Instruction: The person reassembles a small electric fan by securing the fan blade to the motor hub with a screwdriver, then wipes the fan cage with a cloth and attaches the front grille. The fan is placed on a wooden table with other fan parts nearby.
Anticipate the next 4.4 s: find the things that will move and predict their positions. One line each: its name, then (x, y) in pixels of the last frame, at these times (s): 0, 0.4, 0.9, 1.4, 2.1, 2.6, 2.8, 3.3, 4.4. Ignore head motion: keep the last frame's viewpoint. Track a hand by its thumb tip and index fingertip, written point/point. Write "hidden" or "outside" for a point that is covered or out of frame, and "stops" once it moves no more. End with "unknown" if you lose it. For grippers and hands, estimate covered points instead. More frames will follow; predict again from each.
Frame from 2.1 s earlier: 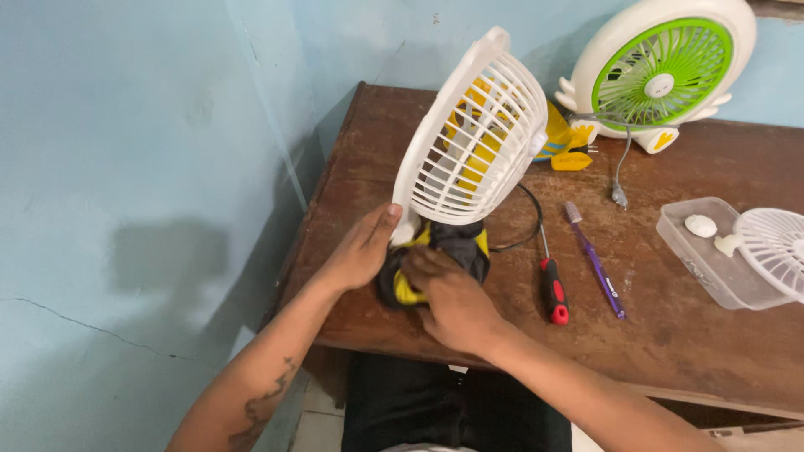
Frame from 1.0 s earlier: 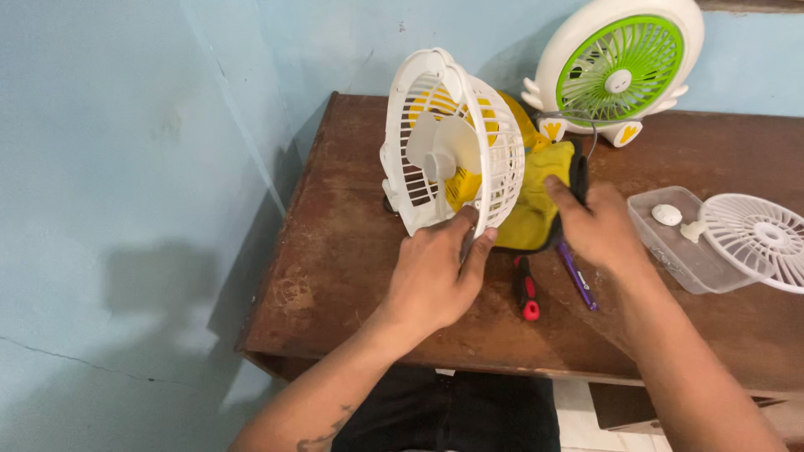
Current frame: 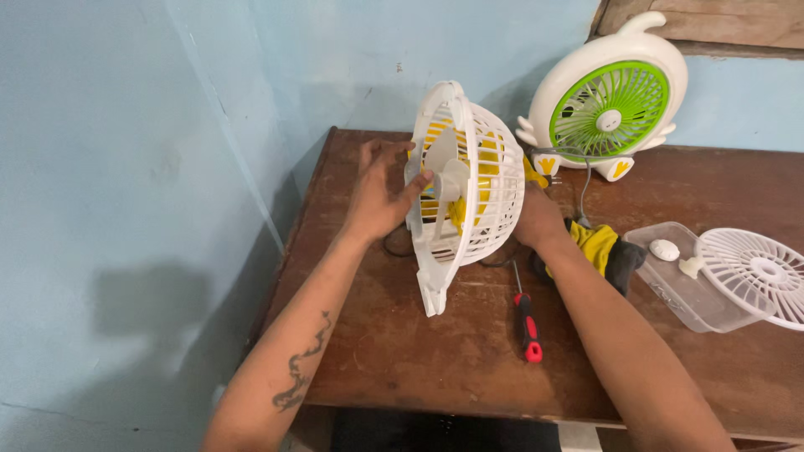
white fan body with cage and blades: (462, 188) (465, 195) (424, 216) (440, 176) (468, 186) (463, 188) (466, 193) (467, 193) (462, 199)
yellow and blue front grille: (530, 173) (530, 173) (506, 167) outside (485, 183) (460, 195) (464, 200) (476, 203) (456, 195)
left hand: (428, 179)/(407, 142) (435, 134)/(421, 92) (350, 139)/(354, 156) (352, 161)/(366, 167) (360, 196)/(385, 149) (407, 218)/(412, 180) (411, 218)/(408, 178) (415, 214)/(392, 167) (387, 190)/(365, 148)
right hand: (503, 207)/(506, 193) (504, 195)/(507, 182) (515, 188)/(527, 173) (689, 130)/(691, 100) (483, 262)/(446, 240) (463, 326)/(489, 305) (524, 318)/(539, 304) (522, 229)/(549, 176) (513, 215)/(535, 197)

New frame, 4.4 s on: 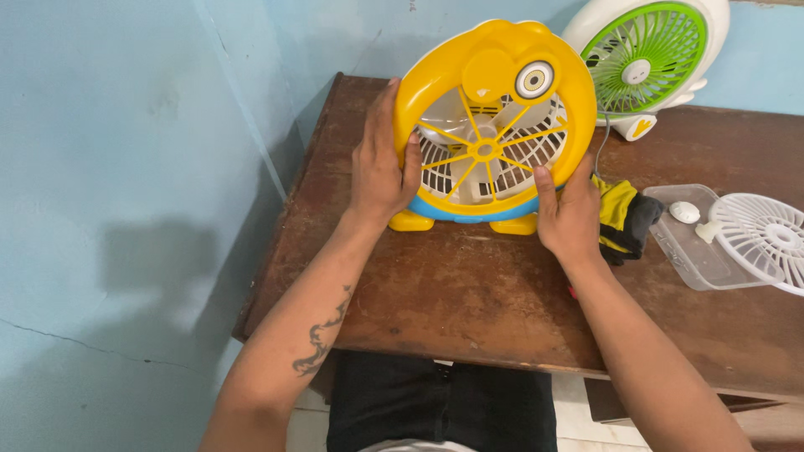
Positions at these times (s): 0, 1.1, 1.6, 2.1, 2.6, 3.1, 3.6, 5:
yellow and blue front grille: (487, 141) (485, 144) (488, 145) (491, 141) (491, 149) (490, 144) (486, 140) (470, 144)
left hand: (409, 134)/(391, 84) (414, 125)/(390, 84) (415, 127)/(396, 86) (402, 174)/(398, 155) (414, 219)/(404, 176) (411, 230)/(403, 172) (412, 226)/(368, 142) (624, 348)/(548, 232)
right hand: (538, 169)/(562, 151) (557, 213)/(547, 195) (574, 162)/(578, 136) (578, 164)/(584, 143) (544, 188)/(570, 148) (527, 238)/(523, 193) (527, 229)/(530, 200) (502, 233)/(508, 200)

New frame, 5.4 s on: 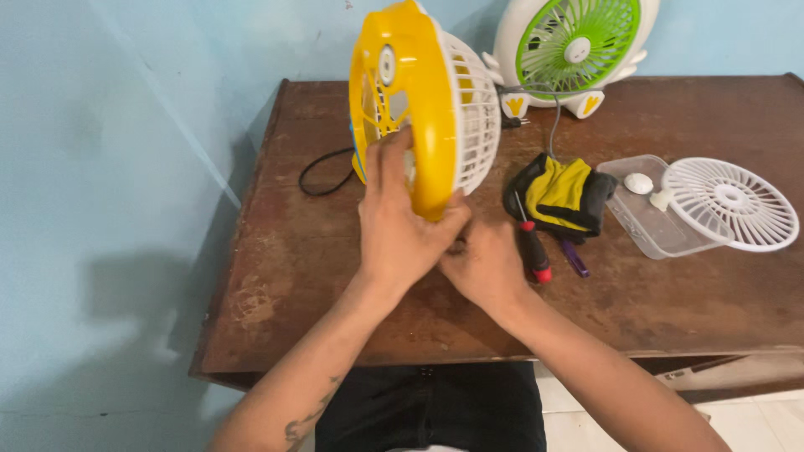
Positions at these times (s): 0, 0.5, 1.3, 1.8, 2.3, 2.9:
white fan body with cage and blades: (462, 113) (426, 141) (399, 159) (414, 156) stops
yellow and blue front grille: (400, 110) (370, 105) (356, 76) (362, 81) stops
left hand: (455, 203)/(407, 133) (355, 192)/(358, 110) (301, 176)/(290, 122) (375, 241)/(333, 207) (579, 293)/(584, 275) (575, 280)/(579, 247)
right hand: (435, 244)/(449, 218) (518, 99)/(523, 54) (597, 155)/(596, 137) (642, 222)/(627, 208) (642, 225)/(632, 218) (582, 247)/(586, 238)

